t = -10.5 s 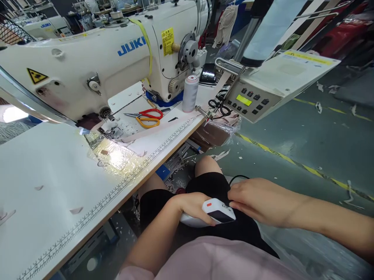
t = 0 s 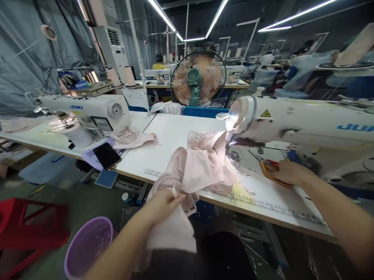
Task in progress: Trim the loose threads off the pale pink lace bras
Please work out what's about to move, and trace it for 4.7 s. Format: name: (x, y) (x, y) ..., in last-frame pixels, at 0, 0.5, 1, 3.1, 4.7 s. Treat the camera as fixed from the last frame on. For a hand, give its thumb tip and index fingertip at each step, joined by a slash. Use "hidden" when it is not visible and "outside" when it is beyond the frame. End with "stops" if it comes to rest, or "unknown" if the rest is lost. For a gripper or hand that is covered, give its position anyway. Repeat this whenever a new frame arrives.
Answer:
red and yellow handled scissors: (269, 167) (240, 191) (199, 224) (209, 252) (209, 245)
pale pink lace bra: hidden (162, 197) (153, 245) (181, 244) (166, 259)
bunch of pale pink lace bras: hidden (197, 150) (193, 157) stops

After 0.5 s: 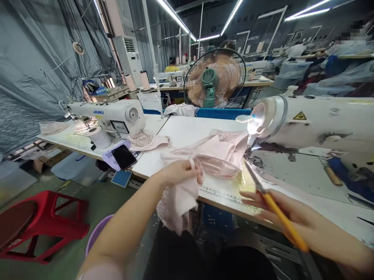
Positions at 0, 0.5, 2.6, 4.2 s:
red and yellow handled scissors: (265, 201) (218, 233) (229, 265) (229, 257)
pale pink lace bra: (178, 201) (169, 249) (199, 252) (182, 265)
bunch of pale pink lace bras: (213, 154) (209, 161) stops
left hand: (204, 171)/(201, 179) (188, 228)/(187, 233) (197, 243)/(203, 243) (190, 240)/(184, 244)

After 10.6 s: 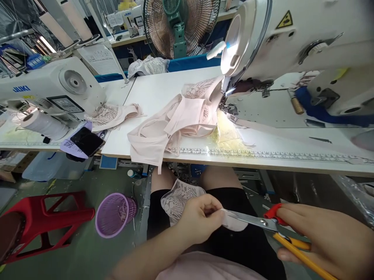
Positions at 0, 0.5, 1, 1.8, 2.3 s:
red and yellow handled scissors: (278, 229) (274, 226) (275, 217) (277, 199) (277, 202)
pale pink lace bra: (188, 205) (188, 203) (191, 203) (201, 215) (208, 212)
left hand: (234, 215)/(221, 214) (233, 213)/(220, 212) (234, 211)/(223, 211) (216, 205)/(206, 203) (226, 209)/(216, 195)

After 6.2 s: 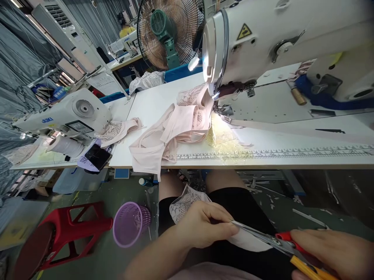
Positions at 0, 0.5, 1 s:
pale pink lace bra: (198, 212) (197, 211) (202, 226)
left hand: (252, 237)/(241, 240) (239, 227)/(238, 233) (230, 218)/(231, 225)

